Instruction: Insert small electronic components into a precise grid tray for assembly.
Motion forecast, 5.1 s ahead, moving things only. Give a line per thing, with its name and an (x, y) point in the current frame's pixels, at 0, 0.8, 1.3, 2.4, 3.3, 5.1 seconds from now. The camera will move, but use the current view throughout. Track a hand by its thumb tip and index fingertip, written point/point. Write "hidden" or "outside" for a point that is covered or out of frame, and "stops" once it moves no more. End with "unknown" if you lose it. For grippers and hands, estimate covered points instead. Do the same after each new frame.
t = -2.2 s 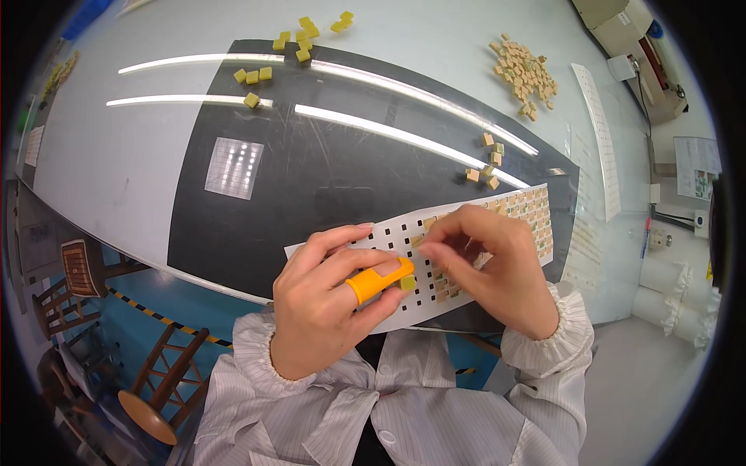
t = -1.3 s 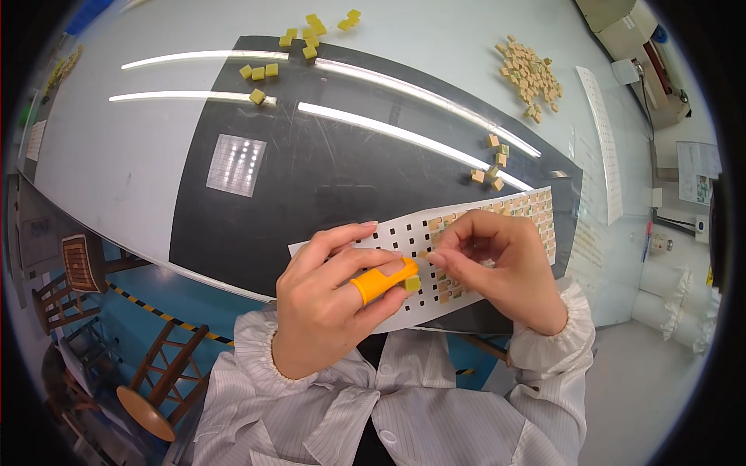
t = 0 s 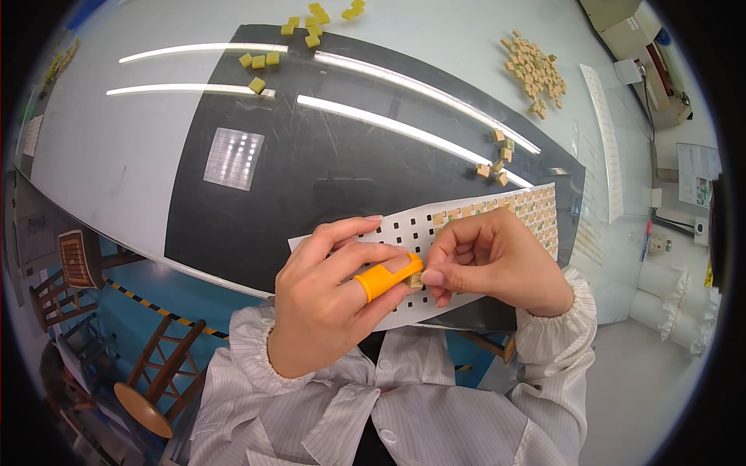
small yellow cube: hidden (407, 276) (393, 273) (423, 270) (429, 275) (432, 278)
small yellow cube with tan label: (502, 178) (502, 178) (499, 177) (505, 145) stops
right hand: (426, 278)/(430, 280) (449, 255)/(456, 256) (511, 177)/(514, 165) (444, 237)/(449, 224) (447, 238)/(459, 232) (439, 278)/(444, 280)

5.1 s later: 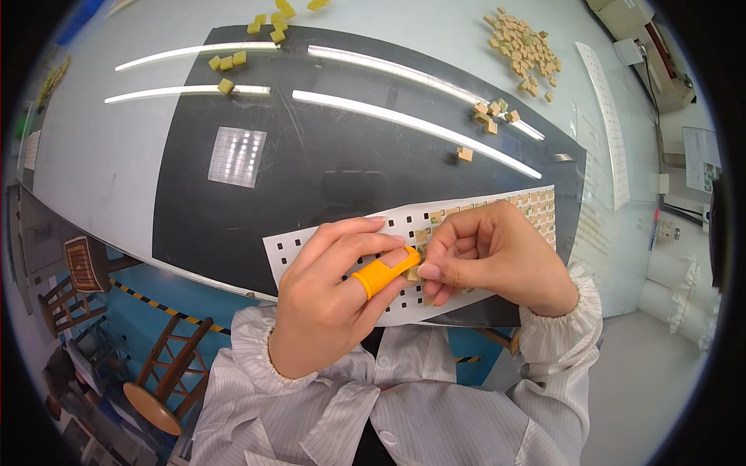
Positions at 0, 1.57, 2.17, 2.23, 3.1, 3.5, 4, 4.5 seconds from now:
small yellow cube: (414, 273) hidden (410, 271) (410, 272) (411, 272) (411, 271) (410, 271) (465, 175)
right hand: (421, 272)/(428, 274) (437, 240)/(440, 227) (432, 252)/(442, 246) (431, 258)/(441, 254) (418, 274)/(426, 274) (417, 273)/(428, 271) (411, 279)/(431, 274) (452, 216)/(456, 201)

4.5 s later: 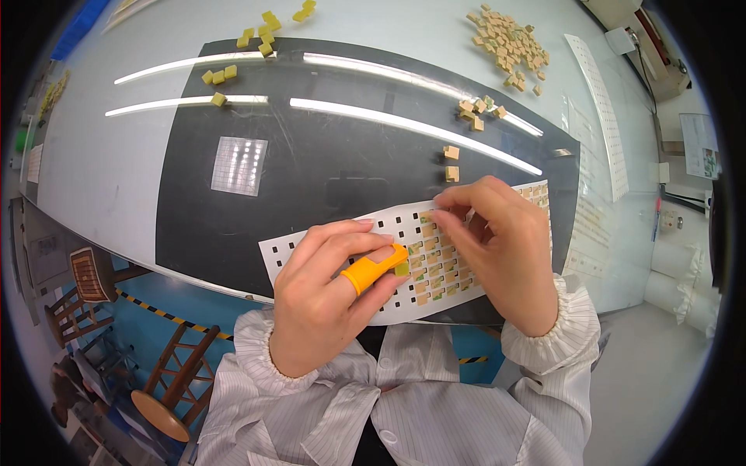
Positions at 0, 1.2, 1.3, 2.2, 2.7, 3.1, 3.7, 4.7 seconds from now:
right hand: (442, 215)/(445, 200) (411, 271)/(419, 270) (411, 271)/(419, 270) (407, 265)/(423, 265) (404, 270)/(418, 258) (408, 278)/(412, 259) (447, 226)/(449, 216) (444, 238)/(446, 226)

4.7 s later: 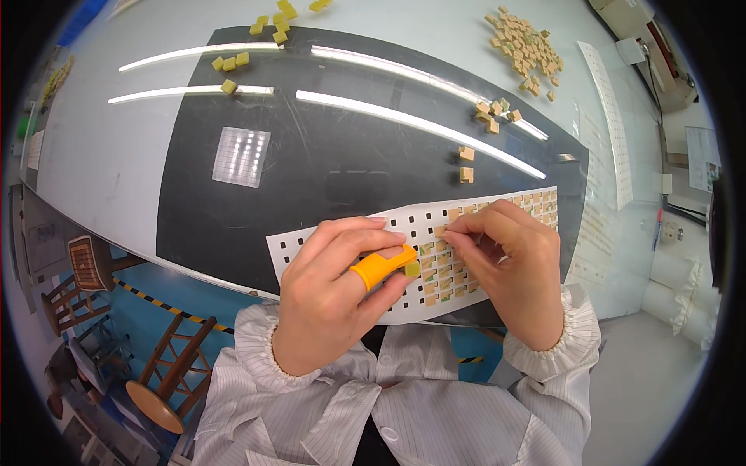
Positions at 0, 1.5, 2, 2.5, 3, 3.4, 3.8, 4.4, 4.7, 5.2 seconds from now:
small yellow cube: hidden (412, 270) (412, 269) (410, 268) (438, 192) stops
right hand: (455, 238)/(458, 227) (421, 266)/(429, 272) (420, 268)/(430, 272) (420, 276)/(435, 273) (438, 250)/(446, 239) (437, 256)/(446, 246) (427, 271)/(431, 271) (423, 270)/(431, 274) stops

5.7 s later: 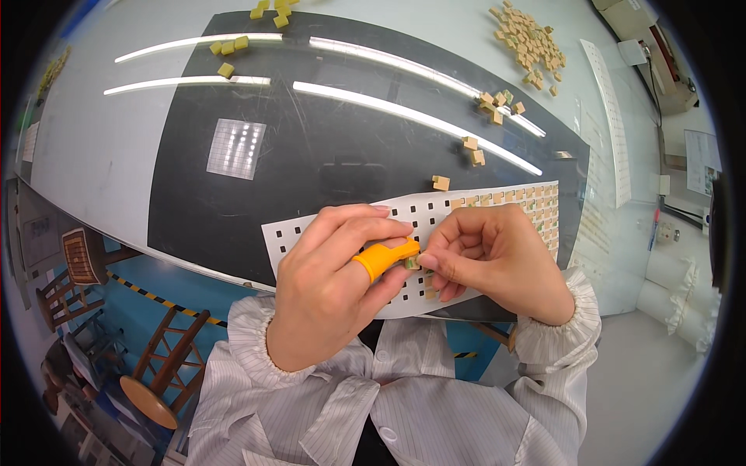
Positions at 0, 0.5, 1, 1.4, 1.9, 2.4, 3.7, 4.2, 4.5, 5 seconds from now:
left hand: (395, 269)/(397, 243) (396, 269)/(402, 243) (395, 270)/(400, 241) (398, 268)/(401, 243) (394, 273)/(404, 242) (399, 276)/(399, 254) (397, 278)/(398, 258) (398, 278)/(402, 251) (399, 277)/(404, 250) (395, 273)/(403, 242)
right hand: (423, 259)/(433, 266) (430, 261)/(441, 244) (431, 256)/(442, 249) (458, 246)/(463, 232) (445, 265)/(456, 255) (431, 273)/(440, 275) (429, 269)/(438, 276) (430, 278)/(439, 277) (423, 267)/(446, 259) (418, 277)/(434, 265)

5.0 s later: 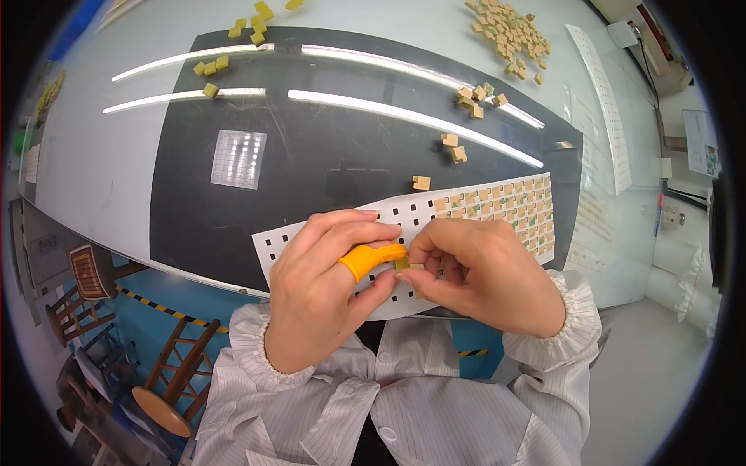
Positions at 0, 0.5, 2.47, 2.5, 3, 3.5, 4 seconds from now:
small yellow cube: (402, 263) (466, 151) stops
right hand: (407, 279)/(422, 266) (463, 209)/(465, 190) (411, 266)/(422, 273) (411, 266)/(422, 272) (413, 266)/(424, 273) (425, 254)/(433, 260) (448, 264)/(451, 250)

